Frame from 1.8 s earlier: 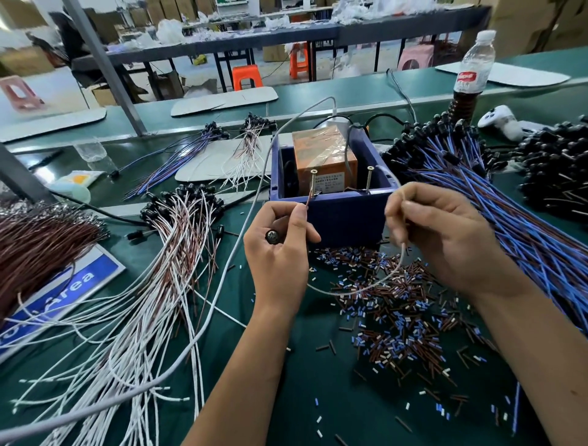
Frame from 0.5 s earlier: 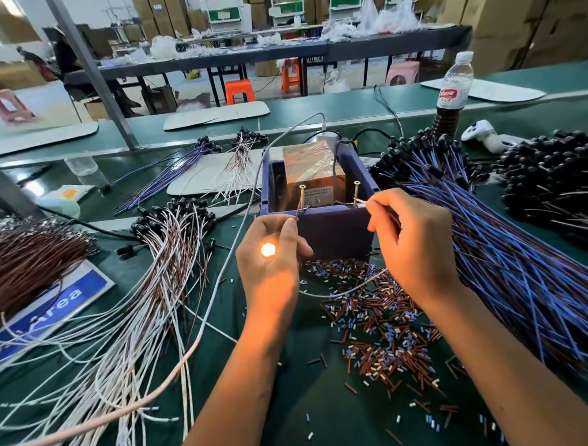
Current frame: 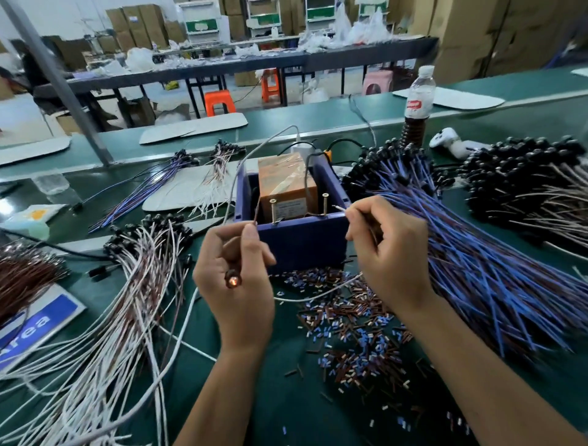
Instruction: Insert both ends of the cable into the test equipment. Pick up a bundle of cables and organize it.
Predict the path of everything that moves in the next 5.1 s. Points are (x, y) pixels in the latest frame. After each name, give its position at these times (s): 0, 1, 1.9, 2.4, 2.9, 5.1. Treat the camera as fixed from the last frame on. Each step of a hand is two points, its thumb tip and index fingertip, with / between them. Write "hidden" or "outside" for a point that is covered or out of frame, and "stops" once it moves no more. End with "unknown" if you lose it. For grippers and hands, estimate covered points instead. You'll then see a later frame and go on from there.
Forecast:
white and brown cable with black bulb socket: (303, 300) outside hidden hidden hidden hidden
bundle of white and brown cables with black sockets: (537, 189) (537, 189) outside (504, 205) hidden hidden
left hand: (248, 225)/(257, 233) outside outside (297, 330)/(298, 350) (156, 279)/(158, 268) (156, 230)/(142, 252)
right hand: (356, 206)/(353, 218) outside outside (316, 264)/(332, 276) (133, 353)/(141, 358) outside/(364, 25)

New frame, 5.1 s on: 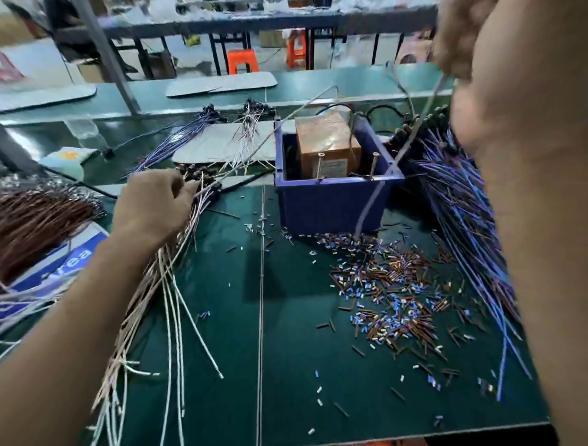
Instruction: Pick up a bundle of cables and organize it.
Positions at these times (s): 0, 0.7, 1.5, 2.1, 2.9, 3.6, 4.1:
white and brown cable with black bulb socket: (404, 152) (311, 199) (313, 239) (338, 235) (343, 223) (337, 221) (323, 186)
left hand: (193, 177)/(178, 198) (248, 176)/(264, 177) (280, 189)/(286, 207) (326, 230)/(326, 229) (328, 229)/(324, 236) (315, 226)/(314, 237) (282, 204)/(285, 214)
right hand: outside (321, 202)/(331, 207) (332, 233)/(336, 237) (336, 231)/(340, 231) (348, 219)/(349, 226) (348, 222)/(351, 234) (421, 199)/(407, 196)

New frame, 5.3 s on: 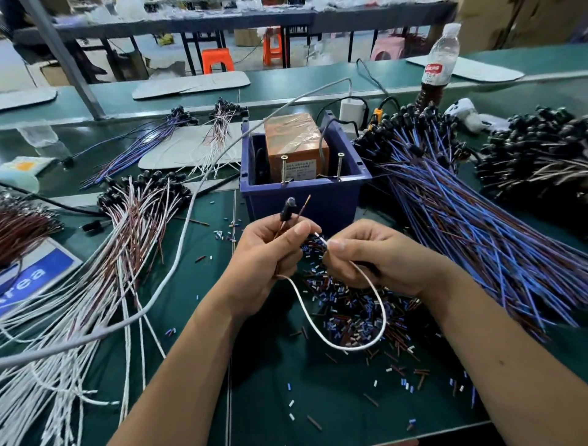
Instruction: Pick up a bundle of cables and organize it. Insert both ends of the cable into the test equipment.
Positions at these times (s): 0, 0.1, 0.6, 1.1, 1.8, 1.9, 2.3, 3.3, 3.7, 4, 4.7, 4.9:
white and brown cable with black bulb socket: (314, 326) (315, 330) (317, 323) (314, 288) (314, 270) (316, 270) (315, 273) outside outside outside hidden hidden
bundle of white and brown cables with black sockets: (544, 161) (544, 161) (544, 161) (544, 161) (544, 161) (544, 161) (544, 161) (544, 161) (544, 161) (544, 161) outside outside
left hand: (308, 227)/(319, 233) (307, 226)/(320, 233) (315, 236)/(310, 244) (281, 207)/(299, 214) (269, 183)/(273, 198) (274, 185)/(280, 202) (269, 185)/(275, 200) outside outside outside (584, 186)/(578, 187) (553, 178)/(537, 184)
right hand: (324, 243)/(349, 277) (322, 246)/(348, 278) (321, 245)/(335, 271) (355, 200)/(347, 223) (345, 178)/(330, 201) (342, 178)/(330, 201) (344, 177)/(330, 200) outside outside outside outside outside

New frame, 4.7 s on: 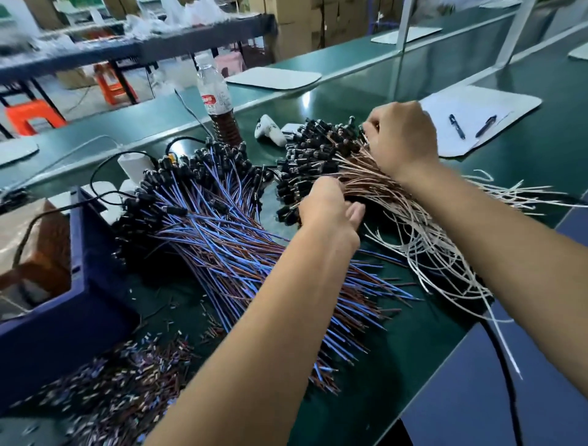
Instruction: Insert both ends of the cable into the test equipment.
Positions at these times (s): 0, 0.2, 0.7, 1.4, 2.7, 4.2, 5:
white and brown cable with black bulb socket: hidden hidden hidden hidden outside (60, 375) (74, 393)
bundle of white and brown cables with black sockets: (379, 184) (368, 178) (371, 177) (90, 318) stops
left hand: (342, 194)/(341, 194) (320, 192)/(320, 195) (315, 182)/(318, 181) (118, 231)/(125, 250) outside (65, 401)/(61, 390) (54, 410)/(51, 409)
right hand: (366, 122)/(369, 129) (359, 141)/(354, 143) (352, 159)/(357, 140) (110, 198)/(94, 202) outside (66, 369)/(59, 369) (69, 376)/(80, 377)

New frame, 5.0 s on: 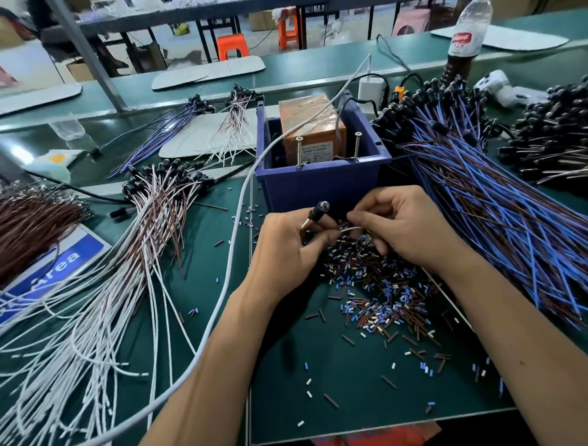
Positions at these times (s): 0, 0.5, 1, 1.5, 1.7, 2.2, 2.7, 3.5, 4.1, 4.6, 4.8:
white and brown cable with black bulb socket: (349, 229) (347, 200) (358, 212) (339, 250) (338, 251) (331, 239) (321, 225) (317, 227) (581, 158) outside outside
left hand: (334, 234)/(334, 232) (312, 214)/(313, 219) (320, 208)/(322, 211) (317, 197)/(330, 205) (327, 207)/(330, 212) (303, 195)/(308, 182) (285, 181)/(292, 182) (279, 187)/(287, 188) (539, 69)/(532, 119) outside outside
right hand: (350, 216)/(355, 220) (395, 189)/(397, 191) (441, 172)/(423, 199) (374, 251)/(393, 280) (376, 250)/(396, 278) (389, 198)/(392, 226) (376, 204)/(380, 231) (379, 207)/(383, 236) outside outside outside

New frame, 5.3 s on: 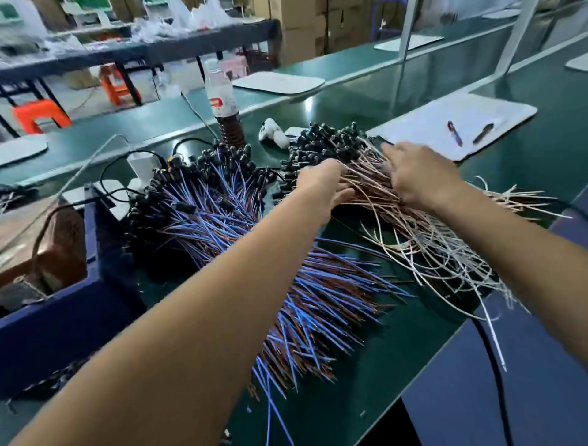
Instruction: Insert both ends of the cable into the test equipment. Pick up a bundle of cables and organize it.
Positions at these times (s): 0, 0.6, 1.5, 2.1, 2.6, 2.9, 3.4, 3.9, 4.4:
white and brown cable with black bulb socket: hidden hidden hidden outside outside outside outside (91, 361) (89, 369)
bundle of white and brown cables with black sockets: (381, 189) (353, 193) (270, 227) (196, 257) stops
left hand: (343, 175)/(343, 176) (322, 190)/(306, 208) outside outside outside unknown
right hand: (387, 161)/(387, 156) (385, 169)/(390, 153) outside outside outside outside outside/(37, 367) (59, 377)/(95, 360) (91, 374)/(95, 378)

